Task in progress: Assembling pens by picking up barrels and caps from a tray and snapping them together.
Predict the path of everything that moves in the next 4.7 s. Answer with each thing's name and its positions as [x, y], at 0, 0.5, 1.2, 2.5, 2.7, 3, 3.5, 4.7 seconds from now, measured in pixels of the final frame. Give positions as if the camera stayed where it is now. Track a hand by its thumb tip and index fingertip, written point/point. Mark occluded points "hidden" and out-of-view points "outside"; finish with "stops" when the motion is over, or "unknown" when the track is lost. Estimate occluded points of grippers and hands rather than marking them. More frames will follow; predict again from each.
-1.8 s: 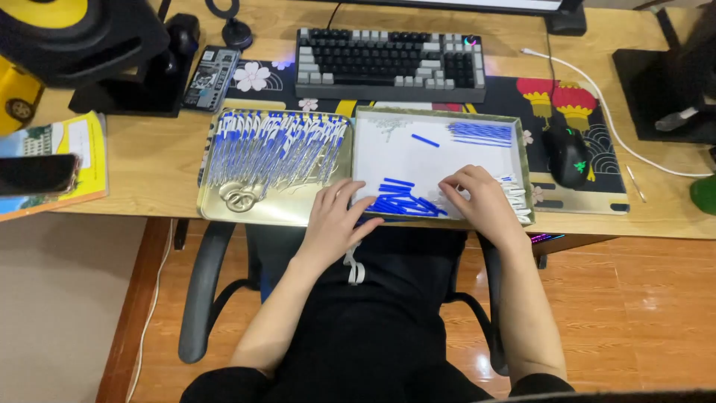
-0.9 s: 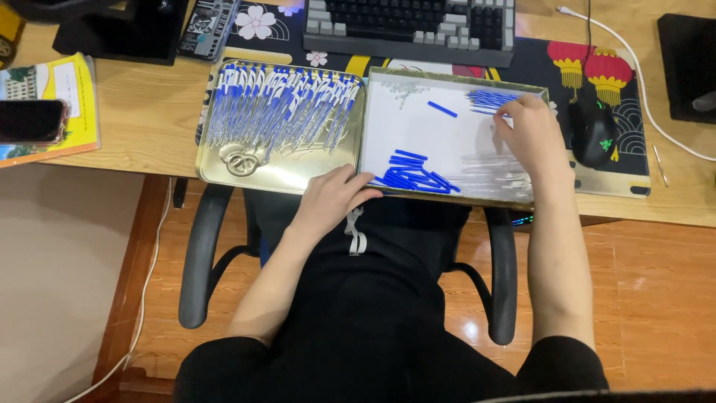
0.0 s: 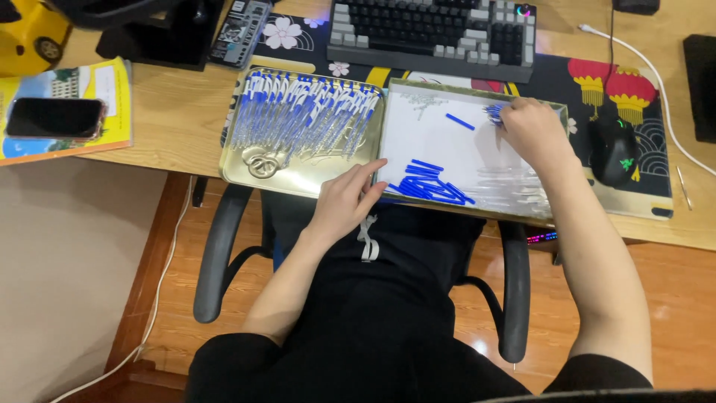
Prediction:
thin blue ink refill: hidden [373, 194] [372, 179] [370, 169] [378, 174] hidden hidden hidden
clear pen barrel with white clip: hidden hidden hidden [370, 170] [380, 172] [388, 181] [395, 181] [389, 188]
left hand: [386, 184]/[386, 165] [375, 176]/[396, 177] [377, 175]/[392, 181] [375, 169]/[380, 157] [382, 175]/[390, 160] [386, 185]/[393, 169] [387, 187]/[398, 169] [389, 193]/[397, 177]
right hand: [508, 127]/[510, 122] [383, 216]/[380, 203] [486, 178]/[484, 171] [430, 119]/[423, 121] [413, 127]/[412, 117] [422, 170]/[423, 166] [424, 172]/[424, 170] [422, 178]/[423, 171]

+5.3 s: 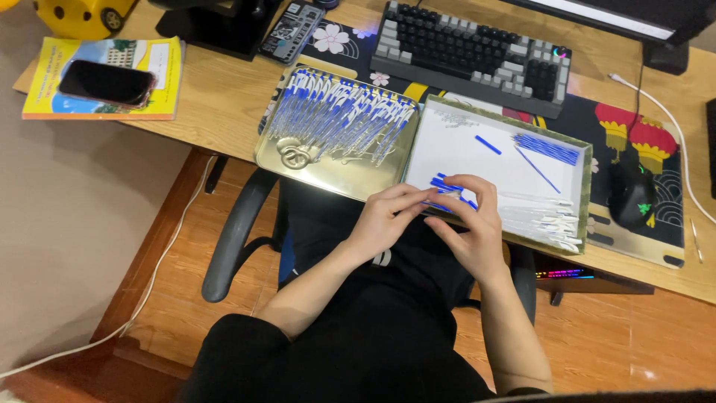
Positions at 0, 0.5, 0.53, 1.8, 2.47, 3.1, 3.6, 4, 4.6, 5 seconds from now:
thin blue ink refill: [450, 194] [467, 202] [476, 201] hidden hidden hidden hidden hidden hidden hidden
clear pen barrel with white clip: [418, 200] [427, 200] [424, 198] [405, 191] [422, 195] [422, 195] [419, 188] [426, 193] [414, 188] [415, 190]
blue pen plunger cap: [488, 144] [488, 144] [488, 144] [484, 142] [481, 178] [471, 180] [461, 175] [447, 184] [433, 178] [436, 181]
left hand: [426, 205]/[436, 190] [424, 204]/[434, 189] [423, 203]/[434, 189] [418, 189]/[429, 175] [423, 197]/[432, 183] [421, 197]/[431, 182] [421, 194]/[428, 179] [426, 197]/[432, 186] [420, 192]/[416, 183] [421, 195]/[410, 162]
right hand: [425, 215]/[432, 193] [480, 201]/[482, 199] [493, 200]/[495, 198] [489, 147]/[490, 144] [482, 178]/[481, 169] [467, 182]/[466, 172] [481, 188]/[477, 166] [463, 202]/[457, 179] [434, 248]/[422, 244] [454, 220]/[464, 173]

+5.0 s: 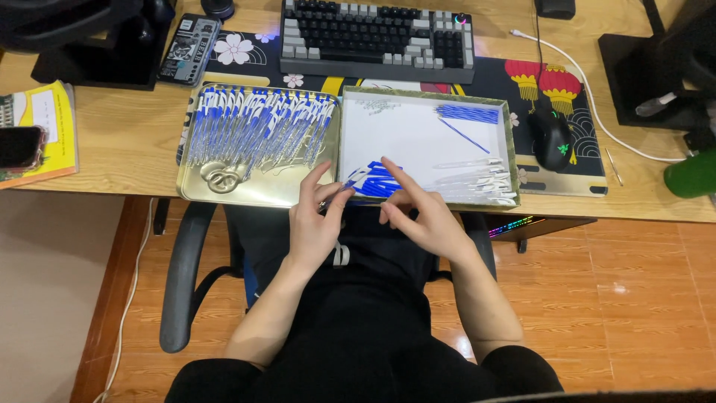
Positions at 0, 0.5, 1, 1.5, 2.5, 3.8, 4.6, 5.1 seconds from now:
clear pen barrel with white clip: [341, 188] [347, 189] [341, 190] [317, 177] [316, 172] hidden hidden hidden
blue pen plunger cap: [360, 174] [364, 176] [358, 176] [324, 153] [322, 148] hidden hidden hidden
clear pen barrel with white clip: hidden hidden hidden hidden hidden hidden [422, 150] [286, 177]
left hand: [349, 191]/[329, 162] [353, 195]/[340, 179] [346, 191]/[340, 186] [321, 180]/[312, 172] [318, 179]/[313, 174] [336, 127]/[331, 129] [333, 180]/[336, 177] [286, 163]/[305, 162]
right hand: [385, 209]/[382, 160] [390, 211]/[374, 178] [372, 232]/[360, 186] [345, 183]/[342, 132] [346, 259]/[344, 262] [442, 129]/[440, 128] [418, 157]/[407, 146] [379, 129]/[371, 122]

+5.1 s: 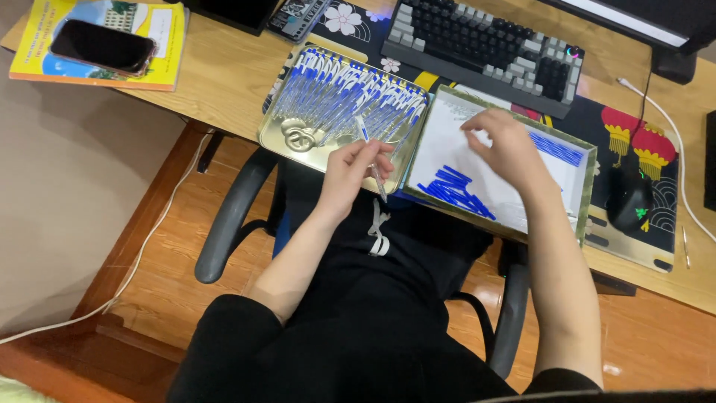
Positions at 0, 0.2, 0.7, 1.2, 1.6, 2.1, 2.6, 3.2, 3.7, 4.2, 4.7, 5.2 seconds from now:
thin blue ink refill: [555, 171] [555, 171] [555, 171] [555, 171] [555, 171] [555, 171] [555, 171] [555, 171] [539, 157] [531, 166] [519, 178] [512, 163]
clear pen barrel with white clip: [370, 157] [376, 158] [380, 165] [377, 157] [389, 162] [405, 180] [417, 177] [418, 178] [416, 173] [410, 158] [405, 165] [410, 169]
left hand: [376, 142]/[392, 147] [382, 147]/[396, 153] [388, 153]/[400, 160] [388, 151]/[400, 150] [405, 158]/[410, 150] [424, 183]/[428, 169] [425, 183]/[431, 165] [424, 183]/[432, 162] [422, 176]/[427, 162] [417, 163]/[418, 154] [412, 169]/[416, 157] [415, 173]/[419, 162]
right hand: [469, 137]/[464, 128] [474, 127]/[468, 116] [461, 118]/[461, 109] [474, 102]/[470, 102] [482, 115]/[481, 113] [440, 165]/[440, 162] [447, 168]/[448, 164] [438, 176]/[443, 166] [539, 157]/[549, 158] [544, 168]/[550, 162] [506, 169]/[503, 163] [520, 158]/[525, 151]

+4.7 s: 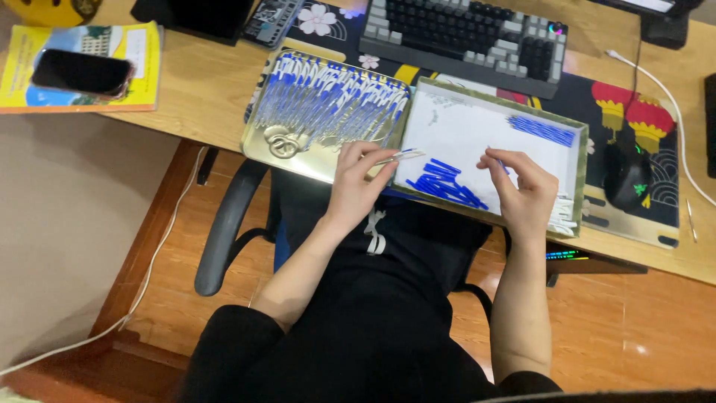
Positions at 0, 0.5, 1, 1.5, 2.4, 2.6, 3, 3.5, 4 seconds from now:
thin blue ink refill: [501, 166] [492, 150] [482, 151] [393, 165] hidden hidden hidden hidden hidden
clear pen barrel with white clip: [387, 161] [391, 165] [394, 168] [392, 164] [388, 166] [389, 166] [396, 173] [418, 191] [413, 192]
blue pen plunger cap: hidden hidden hidden hidden [444, 165] [448, 155] [478, 160] hidden hidden
left hand: [395, 165]/[396, 153] [398, 169]/[400, 157] [400, 173]/[401, 161] [396, 170]/[396, 159] [396, 170]/[395, 158] [396, 171]/[395, 159] [404, 178]/[407, 167] [422, 196]/[426, 186] [417, 194]/[423, 185]
right hand: [489, 157]/[485, 151] [500, 145]/[505, 137] [475, 149]/[482, 145] [453, 148]/[453, 146] [445, 166]/[447, 163] [446, 160]/[449, 154] [471, 164]/[469, 148] [421, 202]/[418, 196] [426, 195]/[419, 192]

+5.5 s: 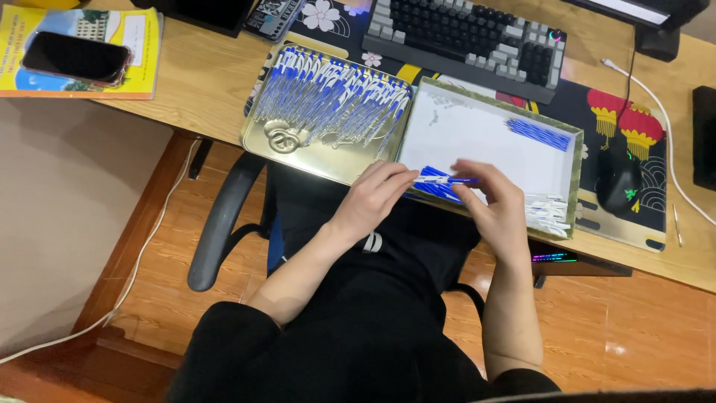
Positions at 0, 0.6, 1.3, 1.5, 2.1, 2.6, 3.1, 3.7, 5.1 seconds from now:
clear pen barrel with white clip: [412, 179] [431, 173] [424, 152] [425, 153] [414, 145] [417, 153] [415, 153] [410, 155] [421, 155]
blue pen plunger cap: [460, 180] [459, 175] [457, 147] [453, 147] [446, 137] [449, 146] [445, 146] [438, 148] [453, 152]
left hand: [411, 179]/[416, 174] [433, 177]/[446, 158] [428, 156]/[434, 134] [429, 157]/[437, 134] [415, 149]/[418, 138] [417, 158]/[420, 137] [418, 158]/[424, 144] [414, 158]/[419, 131] [422, 158]/[426, 150]
right hand: [450, 184]/[455, 161] [462, 179]/[488, 126] [463, 176]/[471, 139] [457, 178]/[463, 139] [454, 181]/[463, 137] [455, 178]/[460, 139] [445, 184]/[461, 139] [443, 182]/[447, 143] [487, 167]/[495, 132]

